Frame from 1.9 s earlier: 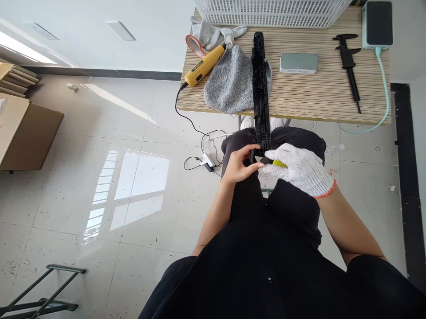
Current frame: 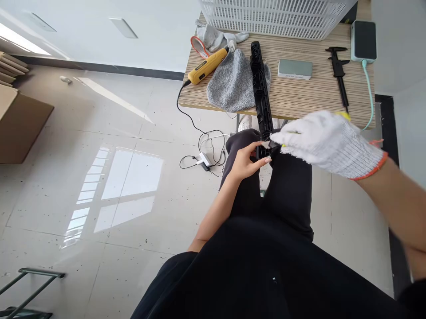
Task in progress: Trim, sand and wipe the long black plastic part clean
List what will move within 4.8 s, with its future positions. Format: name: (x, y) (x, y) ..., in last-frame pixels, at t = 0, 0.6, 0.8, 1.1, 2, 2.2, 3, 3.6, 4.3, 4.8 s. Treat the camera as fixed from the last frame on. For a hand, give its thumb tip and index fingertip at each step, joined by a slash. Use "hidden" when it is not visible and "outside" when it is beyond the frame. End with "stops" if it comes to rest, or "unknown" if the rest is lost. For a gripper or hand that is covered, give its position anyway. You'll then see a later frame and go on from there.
long black plastic part: (262, 99) (261, 95) (262, 93) (262, 99) (262, 96) (258, 98) (249, 98) stops
yellow and black utility knife: (306, 131) (285, 169) (290, 161) (321, 107) (304, 107) (292, 140) (285, 136) (287, 128) stops
left hand: (271, 159)/(267, 145) (274, 159)/(269, 148) (270, 153)/(265, 149) (265, 146)/(259, 126) (278, 129)/(269, 131) (263, 122)/(262, 135) (255, 129)/(258, 130) stops
right hand: (280, 146)/(273, 141) (280, 156)/(276, 157) (283, 156)/(280, 144) (319, 102)/(331, 76) (304, 111)/(302, 105) (293, 142)/(294, 134) (288, 135)/(287, 131) (289, 129)/(290, 128) stops

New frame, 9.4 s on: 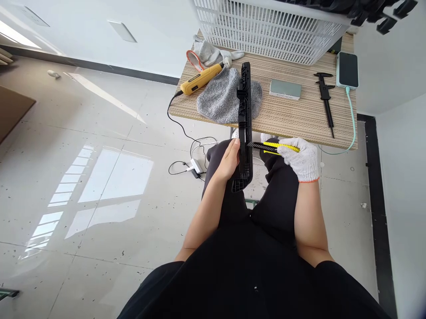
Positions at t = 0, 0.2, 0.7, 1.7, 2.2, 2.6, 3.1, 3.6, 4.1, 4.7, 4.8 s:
long black plastic part: (246, 124) (246, 124) (246, 124) (245, 125) (245, 124) (246, 124) (233, 119) (198, 141) (195, 145) (198, 140) (203, 137)
left hand: (239, 137)/(247, 145) (239, 138)/(248, 145) (240, 138)/(247, 144) (241, 138)/(248, 144) (241, 138)/(247, 145) (242, 139)/(246, 146) (242, 141)/(241, 141) (248, 152)/(240, 135) (249, 154)/(242, 137) (252, 156)/(248, 140) (254, 157)/(250, 142)

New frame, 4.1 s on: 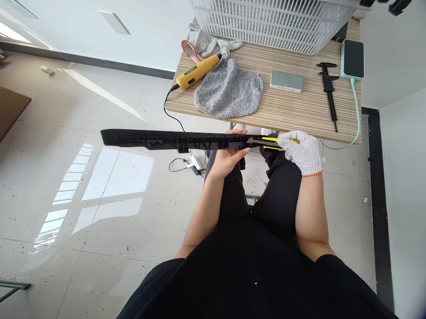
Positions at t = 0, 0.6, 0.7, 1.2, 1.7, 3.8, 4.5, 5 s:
long black plastic part: (193, 141) (195, 136) (201, 133) (197, 128) (201, 118) (232, 118) stops
yellow and black utility knife: (273, 143) (272, 144) (271, 145) (274, 143) (274, 143) (269, 144) stops
left hand: (249, 150)/(242, 132) (252, 152)/(247, 135) (254, 153)/(250, 137) (246, 149)/(238, 133) (236, 139)/(231, 134) (238, 135)/(239, 131) stops
right hand: (278, 140)/(279, 140) (277, 142)/(278, 140) (275, 142)/(277, 141) (278, 141)/(280, 139) (279, 141)/(280, 140) (270, 148)/(273, 139) (266, 152)/(266, 143) (266, 152)/(266, 143)

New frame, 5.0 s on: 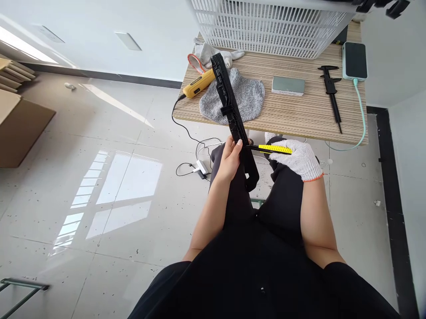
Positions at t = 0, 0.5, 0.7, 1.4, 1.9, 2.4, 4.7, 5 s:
long black plastic part: (235, 122) (235, 121) (235, 122) (214, 128) (216, 129) (220, 129) (225, 136) (237, 132)
left hand: (241, 139)/(243, 137) (241, 139)/(243, 137) (241, 139)/(242, 137) (238, 139)/(229, 129) (239, 139)/(231, 130) (240, 140)/(235, 134) (222, 132)/(235, 145) (236, 136)/(243, 135)
right hand: (270, 155)/(270, 146) (270, 155)/(272, 145) (271, 154)/(273, 145) (270, 150)/(271, 146) (271, 150)/(272, 145) (271, 151)/(272, 145) (277, 153)/(279, 144) (270, 157)/(271, 146)

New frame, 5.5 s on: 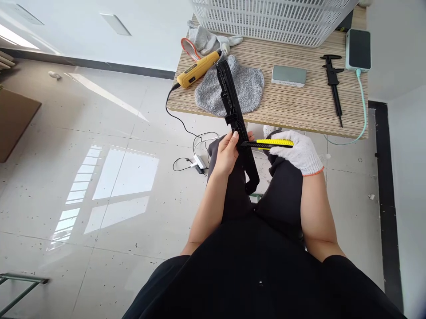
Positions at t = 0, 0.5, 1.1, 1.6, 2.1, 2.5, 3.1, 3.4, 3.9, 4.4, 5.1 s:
long black plastic part: (237, 125) (238, 125) (238, 125) (236, 125) (236, 124) (232, 128) (234, 130) (236, 130) (236, 131) (229, 130) (241, 142)
yellow and black utility knife: (268, 144) (270, 141) (269, 138) (268, 138) (267, 140) (276, 132) (272, 142) (274, 136) (269, 139) (277, 135) (274, 135)
left hand: (239, 130)/(245, 133) (238, 130)/(245, 133) (238, 130)/(245, 133) (237, 130)/(245, 132) (238, 131)/(244, 132) (231, 128)/(241, 138) (225, 128)/(243, 140) (232, 128)/(244, 137) (233, 128)/(243, 135) (232, 136)/(239, 144) (237, 135)/(238, 129)
right hand: (270, 147)/(273, 136) (272, 146)/(273, 134) (272, 146)/(273, 134) (270, 146)/(272, 134) (270, 147)/(270, 135) (276, 142)/(279, 130) (271, 150)/(273, 137) (273, 146)/(273, 134) (272, 146)/(272, 136) (276, 145)/(278, 132) (274, 144)/(277, 131)

